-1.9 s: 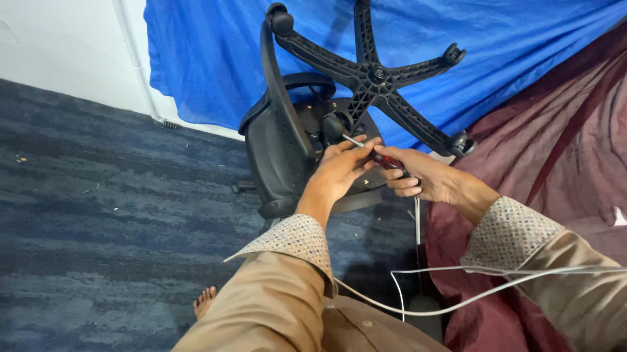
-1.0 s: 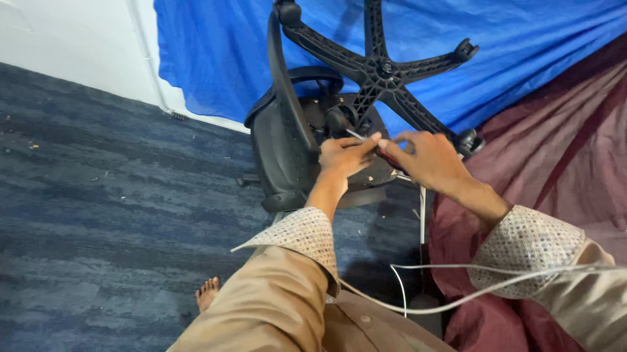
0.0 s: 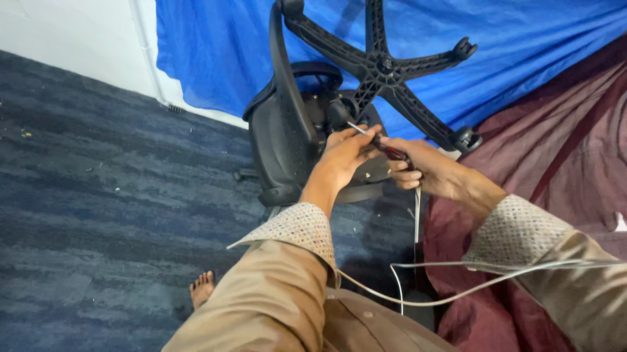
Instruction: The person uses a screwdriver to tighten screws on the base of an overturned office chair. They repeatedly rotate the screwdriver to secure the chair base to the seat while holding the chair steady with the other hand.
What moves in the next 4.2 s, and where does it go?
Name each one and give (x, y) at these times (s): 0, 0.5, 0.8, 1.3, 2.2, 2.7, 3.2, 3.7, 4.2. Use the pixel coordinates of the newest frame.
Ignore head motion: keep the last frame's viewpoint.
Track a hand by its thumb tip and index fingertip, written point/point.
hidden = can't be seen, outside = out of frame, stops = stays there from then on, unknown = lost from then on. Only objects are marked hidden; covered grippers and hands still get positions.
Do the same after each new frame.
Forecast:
left hand: (369, 129)/(370, 125) (376, 125)/(372, 136) (379, 131)/(372, 138) (368, 137)/(366, 126) (375, 132)/(359, 145) (375, 129)/(373, 130) (372, 134)/(368, 126) (374, 128)/(367, 133) (376, 133)/(365, 147)
right hand: (384, 142)/(373, 157) (377, 153)/(383, 145) (388, 137)/(377, 166) (381, 144)/(379, 164) (377, 151)/(389, 137) (384, 135)/(375, 161) (380, 141)/(371, 161) (377, 153)/(381, 154) (374, 155)/(382, 147)

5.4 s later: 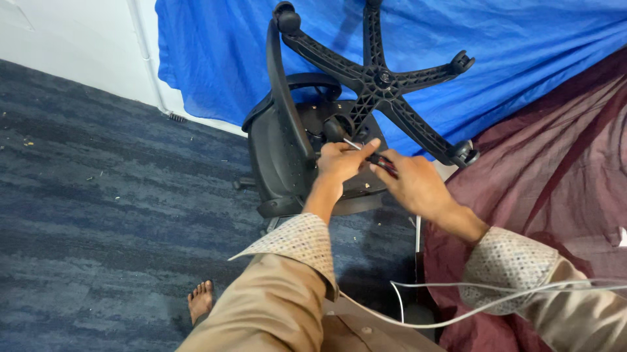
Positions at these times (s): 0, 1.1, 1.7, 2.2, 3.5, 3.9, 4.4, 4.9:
left hand: (373, 148)/(361, 159) (371, 146)/(355, 157) (371, 145)/(357, 158) (371, 149)/(355, 161) (376, 139)/(372, 143) (376, 149)/(360, 163) (371, 150)/(362, 160) (375, 148)/(371, 154)
right hand: (372, 166)/(381, 159) (376, 174)/(383, 163) (372, 166)/(380, 156) (376, 176)/(381, 156) (374, 164)/(379, 161) (379, 163)/(386, 168) (378, 171)/(382, 168) (384, 156)/(368, 180)

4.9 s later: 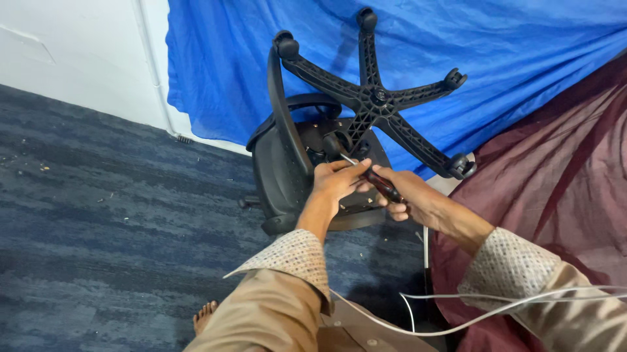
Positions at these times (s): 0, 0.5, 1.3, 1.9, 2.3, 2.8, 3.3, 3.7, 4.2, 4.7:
red and black screwdriver: (376, 181) (373, 177) (372, 172) (372, 172) (375, 176) (370, 172) (365, 170) (371, 171) (374, 179) (373, 173)
left hand: (368, 159)/(365, 165) (359, 158)/(361, 156) (365, 163)/(355, 175) (364, 162)/(355, 172) (361, 154)/(362, 152) (360, 154)/(368, 155) (364, 158)/(349, 171) (370, 157)/(362, 169) (362, 160)/(361, 159) (345, 144)/(327, 133)
right hand: (377, 167)/(363, 191) (372, 166)/(360, 184) (367, 179)/(373, 171) (363, 181)/(373, 172) (373, 163)/(359, 185) (366, 165)/(370, 185) (366, 181)/(373, 172) (374, 172)/(374, 184) (376, 167)/(364, 187) (370, 181)/(374, 176)

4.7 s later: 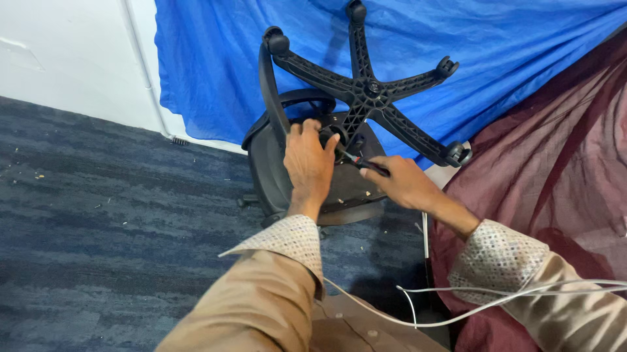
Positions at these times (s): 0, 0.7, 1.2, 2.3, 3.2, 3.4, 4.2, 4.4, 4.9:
red and black screwdriver: (366, 164) (383, 174) (386, 168) (372, 162) (372, 168) (372, 174) (372, 170) (372, 165) (374, 164)
left hand: (337, 138)/(318, 127) (344, 131)/(338, 119) (343, 134)/(338, 133) (339, 136)/(335, 136) (363, 157)/(372, 158) (360, 157)/(365, 156) (367, 155)/(370, 157) (369, 152)/(345, 163) (367, 151)/(367, 156)
right hand: (363, 173)/(368, 168) (385, 184)/(384, 174) (387, 179)/(388, 160) (383, 182)/(385, 160) (367, 179)/(370, 171) (374, 162)/(370, 185) (369, 159)/(359, 183) (368, 180)/(379, 163) (377, 152)/(367, 175)

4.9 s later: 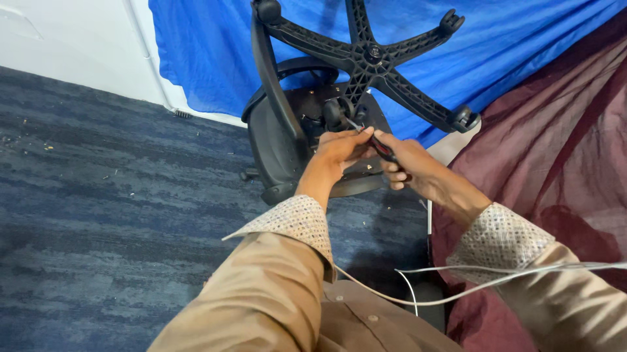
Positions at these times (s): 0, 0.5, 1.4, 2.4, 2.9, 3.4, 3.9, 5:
left hand: (369, 131)/(368, 136) (368, 130)/(371, 128) (377, 132)/(367, 144) (376, 135)/(378, 133) (388, 131)/(384, 136) (391, 129)/(373, 144) (385, 133)/(376, 144) (378, 137)/(381, 140)
right hand: (379, 132)/(368, 156) (373, 138)/(367, 158) (373, 155)/(389, 144) (386, 140)/(373, 155) (386, 147)/(387, 154) (384, 161)/(398, 148) (389, 149)/(395, 142) (388, 144)/(378, 162)

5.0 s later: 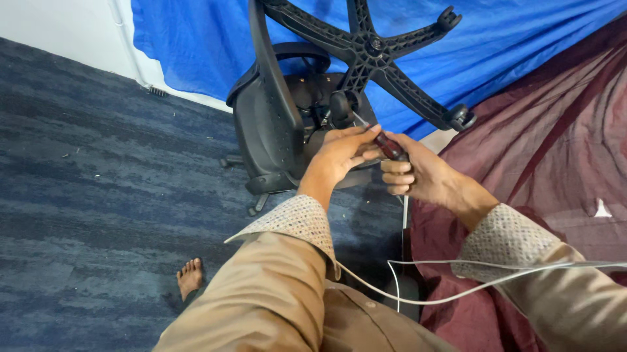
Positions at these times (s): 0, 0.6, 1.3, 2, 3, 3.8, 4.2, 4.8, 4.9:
right hand: (387, 136)/(375, 154) (394, 132)/(380, 153) (394, 133)/(369, 155) (403, 132)/(385, 150) (387, 138)/(381, 160) (394, 130)/(372, 154) (388, 139)/(380, 152) (387, 139)/(382, 152) (393, 133)/(372, 153)

